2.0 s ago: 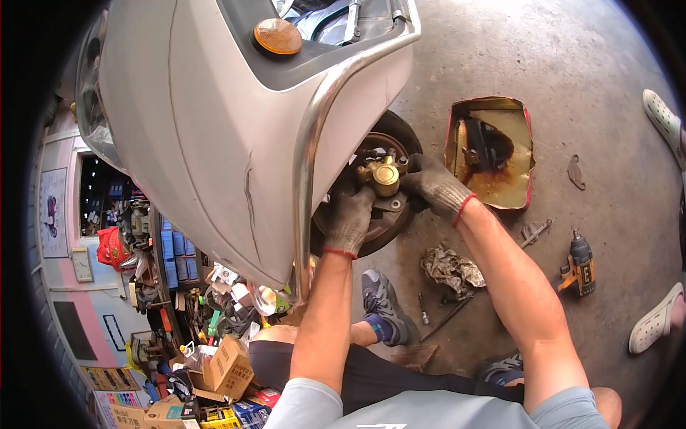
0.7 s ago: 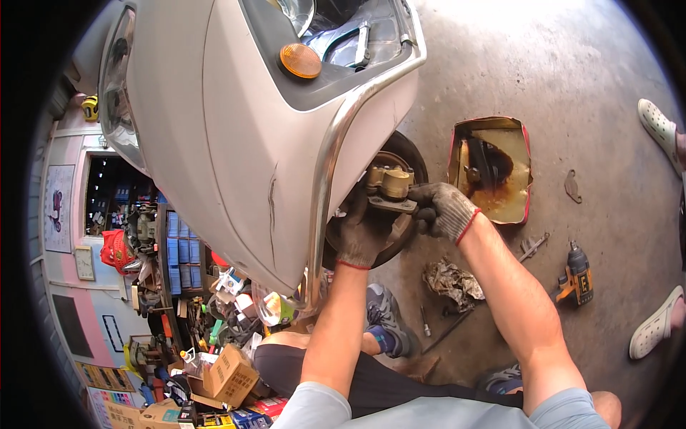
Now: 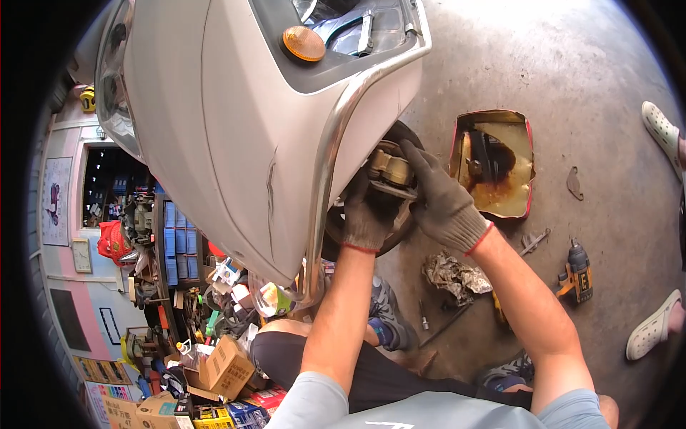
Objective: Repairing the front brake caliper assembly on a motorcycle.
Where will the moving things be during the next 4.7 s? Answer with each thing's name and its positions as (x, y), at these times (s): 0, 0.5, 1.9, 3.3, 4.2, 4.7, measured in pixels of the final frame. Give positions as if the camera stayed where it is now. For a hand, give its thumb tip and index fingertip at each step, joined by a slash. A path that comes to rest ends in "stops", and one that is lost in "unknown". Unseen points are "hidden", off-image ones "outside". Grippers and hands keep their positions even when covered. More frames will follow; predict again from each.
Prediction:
brass-colored brake caliper: (391, 172) (388, 172) (390, 170) (392, 162) stops
left hand: (353, 169)/(383, 152) (359, 167)/(381, 154) (362, 171)/(378, 150) (371, 169)/(382, 153) (378, 180)/(390, 155) (354, 170)/(376, 151)
right hand: (421, 192)/(410, 140) (412, 196)/(405, 157) (408, 193)/(400, 143) (403, 186)/(396, 141) (399, 179)/(396, 141) (407, 197)/(416, 180)

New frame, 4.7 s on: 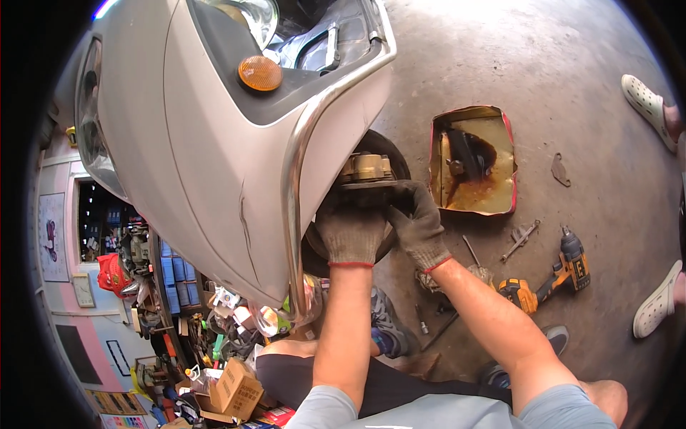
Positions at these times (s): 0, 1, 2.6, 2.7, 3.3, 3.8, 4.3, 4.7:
left hand: (330, 188)/(349, 166) (327, 191)/(342, 167) (339, 208)/(340, 185) (360, 207)/(352, 185) (362, 200)/(355, 190) (364, 200)/(353, 185) (363, 205)/(351, 191) (345, 195)/(354, 170)
right hand: (386, 207)/(394, 189) (392, 195)/(398, 180) (397, 189)/(396, 178) (398, 188)/(395, 178) (395, 190)/(394, 181) (398, 185)/(397, 176) stops

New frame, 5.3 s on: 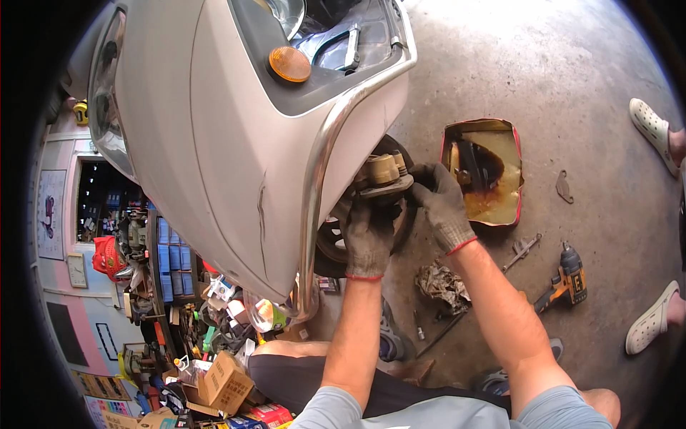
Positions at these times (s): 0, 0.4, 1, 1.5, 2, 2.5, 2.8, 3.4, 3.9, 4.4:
brass-colored brake caliper: (384, 173) (385, 187) (390, 195) hidden hidden hidden hidden (382, 181) (383, 168) (381, 167)
left hand: (360, 200)/(371, 175) (365, 205)/(363, 182) (378, 225)/(384, 210) (355, 247)/(358, 242) (351, 250)/(357, 242) (353, 250)/(359, 242) (356, 249)/(362, 240) (352, 251)/(360, 243) (350, 255)/(359, 249) (318, 268)/(318, 265)
right hand: (414, 183)/(414, 172) (390, 162)/(391, 154) (373, 189)/(382, 182) (391, 166)/(387, 149) (376, 151)/(375, 123) (390, 116)/(371, 116) (381, 138)/(386, 115) (365, 142)/(367, 155) (375, 143)/(375, 137) (382, 162)/(379, 140)

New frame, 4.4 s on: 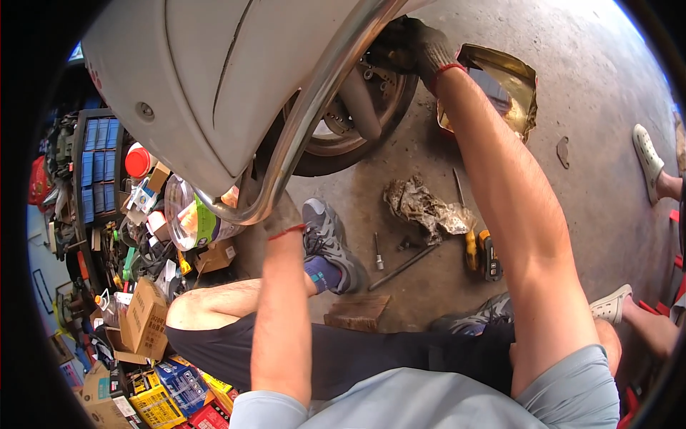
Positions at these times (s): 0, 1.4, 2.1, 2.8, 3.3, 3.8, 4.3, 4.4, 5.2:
brass-colored brake caliper: (381, 56) (387, 65) (403, 62) (375, 59) (380, 53) (383, 55) (383, 54) (383, 55) (394, 63)
left hand: (269, 160)/(268, 159) (277, 145)/(258, 128) (264, 149)/(251, 136) (335, 184)/(322, 180) (369, 68)/(363, 42) (371, 71)/(366, 34) (361, 77)/(363, 39) (364, 79)/(366, 41) (412, 182)/(411, 168)
right hand: (386, 49)/(387, 28) (383, 27)/(377, 24) (415, 29)/(400, 33) (401, 37)/(378, 47) (388, 51)/(383, 44) (378, 63)/(387, 45) (378, 60)/(384, 43) (381, 60)/(388, 43) (495, 70)/(485, 75)

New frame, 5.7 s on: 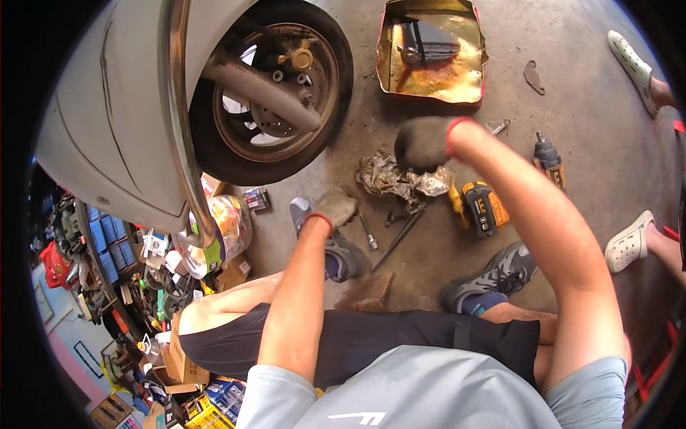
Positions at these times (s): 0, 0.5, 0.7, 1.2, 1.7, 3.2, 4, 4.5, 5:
long hex bit socket: (369, 234) (369, 234) (368, 219) (364, 171) (359, 104) (345, 25) (303, 24) (283, 39) (270, 37)
dark caliper bolt: (390, 220) (361, 200) (349, 192) (321, 174) (293, 114) (312, 73) (291, 87) (282, 77) (277, 74)
left hand: (358, 202)/(357, 203) (393, 231)/(393, 222) (381, 227)/(379, 218) (317, 175)/(322, 168) (293, 121)/(300, 114) (324, 97)/(333, 87) (306, 97)/(313, 92) (312, 89)/(318, 84) (316, 91)/(322, 86)
right hand: (411, 163)/(409, 167) (413, 144)/(416, 140) (413, 155)/(416, 153) (366, 252)/(365, 249) (377, 127)/(374, 111) (363, 81)/(357, 68) (322, 96)/(319, 77) (319, 109)/(311, 84) (314, 103)/(315, 80)

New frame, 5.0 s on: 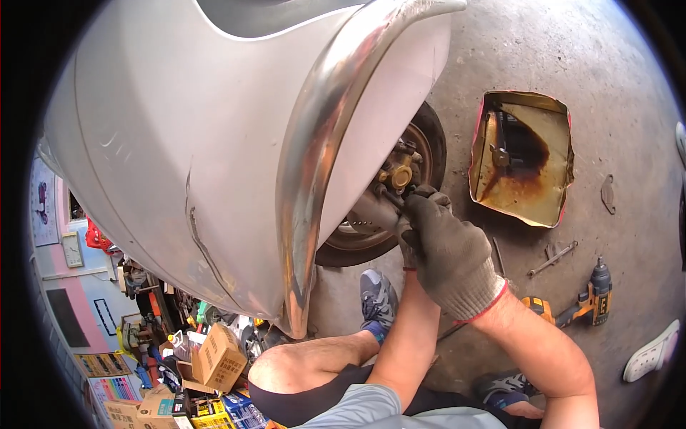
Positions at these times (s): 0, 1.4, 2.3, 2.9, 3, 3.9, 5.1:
long hex bit socket: (394, 201) (398, 203) (398, 203) (393, 202) (394, 201) (421, 200) (437, 209)
left hand: (413, 196)/(419, 193) (408, 201)/(420, 198) (413, 203)/(425, 203) (409, 206)/(422, 203) (408, 207)/(422, 202) (431, 204)/(444, 186) (411, 201)/(419, 192)
right hand: (414, 229)/(418, 204) (415, 227)/(418, 213) (417, 215)/(415, 213) (413, 224)/(415, 206) (412, 225)/(416, 203) (445, 208)/(437, 209) (458, 224)/(455, 203)

